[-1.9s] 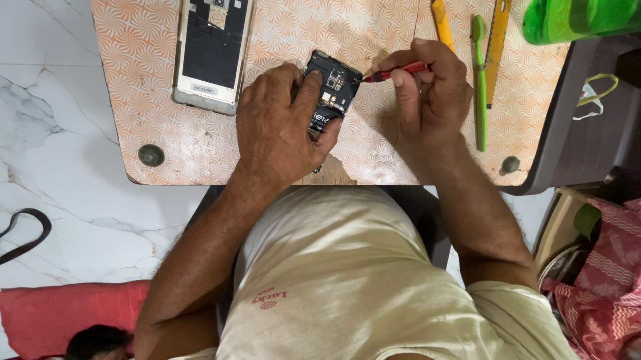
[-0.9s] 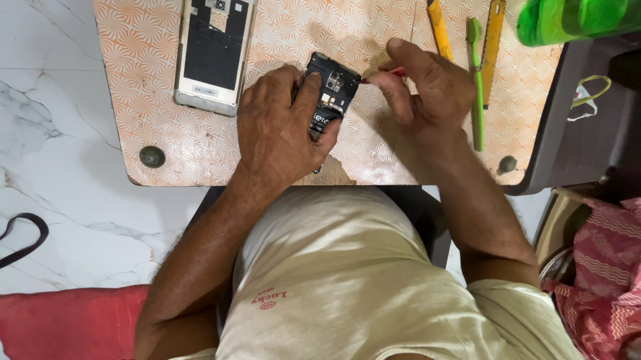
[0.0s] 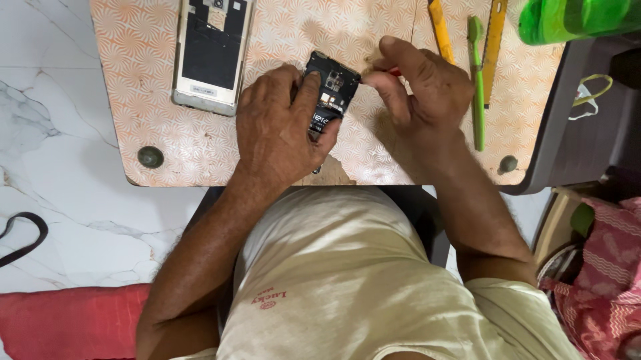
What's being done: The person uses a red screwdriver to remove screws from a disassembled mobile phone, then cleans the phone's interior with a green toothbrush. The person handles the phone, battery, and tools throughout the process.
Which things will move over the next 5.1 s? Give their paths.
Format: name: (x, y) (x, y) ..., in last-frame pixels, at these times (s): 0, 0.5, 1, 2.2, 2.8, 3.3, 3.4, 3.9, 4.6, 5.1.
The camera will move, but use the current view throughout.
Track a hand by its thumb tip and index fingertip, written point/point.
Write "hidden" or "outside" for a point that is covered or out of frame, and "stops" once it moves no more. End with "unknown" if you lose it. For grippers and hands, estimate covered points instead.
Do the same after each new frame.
opened black phone body with battery: (322, 107) (324, 105) (324, 106) (325, 100) (321, 97) (359, 92) (339, 102) (321, 108) (339, 91) (344, 88)
red screwdriver: (394, 72) (384, 75) (389, 73) hidden (379, 63) (427, 71) (398, 72) (493, 62) (492, 34) (492, 34)
left hand: (334, 125)/(313, 75) (334, 125)/(313, 74) (334, 125)/(312, 74) (333, 119)/(311, 69) (340, 117)/(313, 77) (370, 120)/(356, 75) (351, 121)/(331, 76) (337, 131)/(299, 69) (351, 135)/(314, 56) (326, 151)/(312, 87)
right hand: (368, 71)/(383, 41) (367, 71)/(381, 36) (375, 66)/(387, 37) (357, 69)/(363, 42) (390, 54)/(383, 29) (420, 62)/(424, 38) (403, 62)/(408, 31) (492, 69)/(507, 73) (381, 71)/(385, 47) (377, 65)/(384, 48)

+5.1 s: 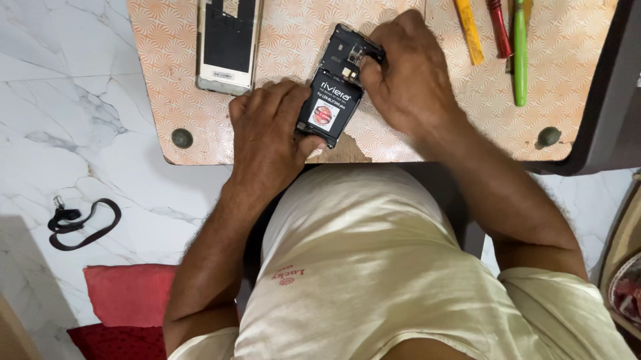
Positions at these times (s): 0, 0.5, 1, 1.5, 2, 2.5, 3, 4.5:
opened black phone body with battery: (339, 85) (353, 99) (343, 87) (340, 90) (346, 91) stops
left hand: (326, 146)/(306, 86) (323, 112)/(330, 69) (316, 104)/(324, 76) (317, 104)/(324, 74) (321, 108)/(326, 79) (322, 105)/(326, 79) (321, 105)/(327, 79) (323, 108)/(331, 83)
right hand: (371, 60)/(376, 43) (386, 62)/(387, 46) (436, 83)/(436, 39) (418, 307)/(402, 272) (418, 151)/(430, 87) (373, 91)/(366, 72) (372, 99)/(366, 62) (389, 83)/(371, 69)

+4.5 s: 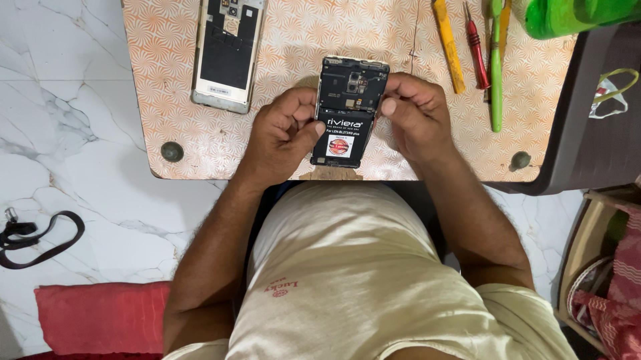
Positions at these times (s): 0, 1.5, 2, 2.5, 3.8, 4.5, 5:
right hand: (387, 105)/(369, 91) (400, 92)/(378, 91) (399, 92)/(381, 103) (399, 93)/(380, 100) stops

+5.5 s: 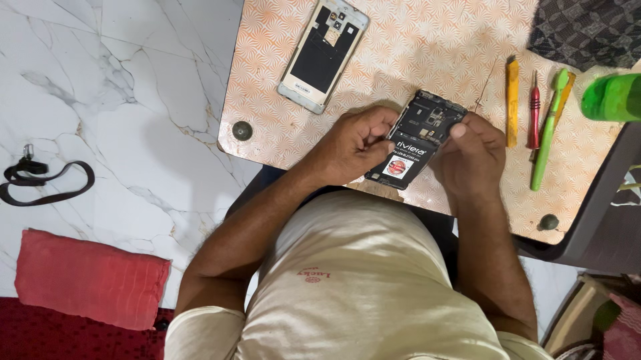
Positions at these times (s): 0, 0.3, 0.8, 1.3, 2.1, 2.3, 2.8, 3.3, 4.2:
opened black phone body with battery: (415, 140) (415, 139) (415, 134) (416, 122) (416, 118) (418, 116) (417, 123) stops
silver phone back cover: (324, 55) (324, 55) (324, 55) (319, 57) (321, 61) (321, 61) (326, 51) (324, 47) (352, 52)
left hand: (390, 144)/(404, 128) (393, 146)/(405, 127) (401, 139)/(401, 106) (322, 90)/(295, 54) (376, 145)/(378, 129) (329, 106)/(323, 80) (334, 99)/(300, 60) (336, 100)/(299, 57) (306, 83)/(311, 71)
right hand: (460, 129)/(443, 122) (453, 130)/(449, 106) (440, 121)/(455, 88) (442, 112)/(454, 83) (418, 127)/(427, 108) (423, 105)/(427, 87) (342, 43)/(347, 31) (350, 42)/(353, 38) (402, 57)/(410, 37)

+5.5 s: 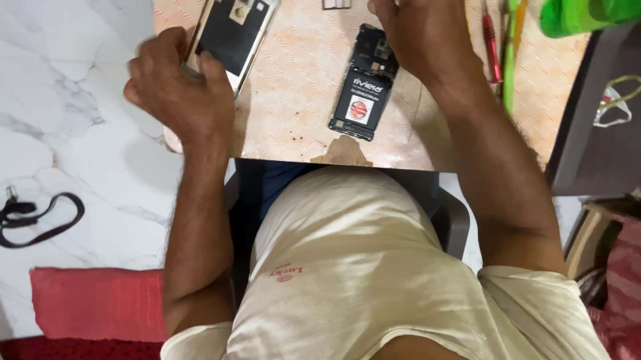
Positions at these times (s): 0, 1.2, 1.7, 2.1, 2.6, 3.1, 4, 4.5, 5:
opened black phone body with battery: (367, 83) (379, 82) (384, 86) (389, 90) (370, 94) (367, 95) (370, 69) (382, 78) (369, 85)
silver phone back cover: (230, 34) (260, 52) stops
green toothbrush: (510, 58) (510, 58) (510, 58) (510, 58) (510, 58) (510, 58) (510, 58) (510, 58) (533, 44)
left hand: (208, 58)/(186, 34) (362, 124)/(336, 59) (341, 81)/(327, 47) (359, 82)/(364, 51) (359, 79)/(371, 63) (360, 80)/(371, 63) (358, 64)/(359, 50) (370, 78)/(366, 30) (360, 86)/(345, 38)
right hand: (386, 6)/(392, 6) (405, 47)/(406, 45) unknown

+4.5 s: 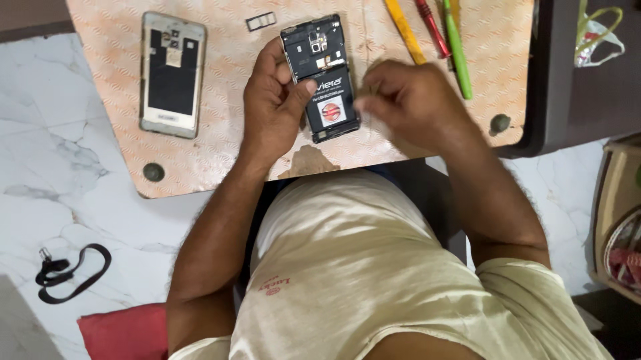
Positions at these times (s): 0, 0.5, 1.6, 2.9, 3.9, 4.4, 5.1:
opened black phone body with battery: (322, 78) (313, 88) (325, 137) stops
green toothbrush: (456, 42) (459, 4) outside (608, 39) (411, 66) (412, 96) (382, 79)
left hand: (313, 80)/(296, 36) (304, 91)/(279, 49) outside outside outside outside (267, 91)/(254, 32)
right hand: (364, 100)/(368, 90) (451, 37)/(459, 31) (632, 15)/outside (610, 30)/outside (408, 99)/(421, 38) (433, 94)/(399, 24) (376, 95)/(373, 60)

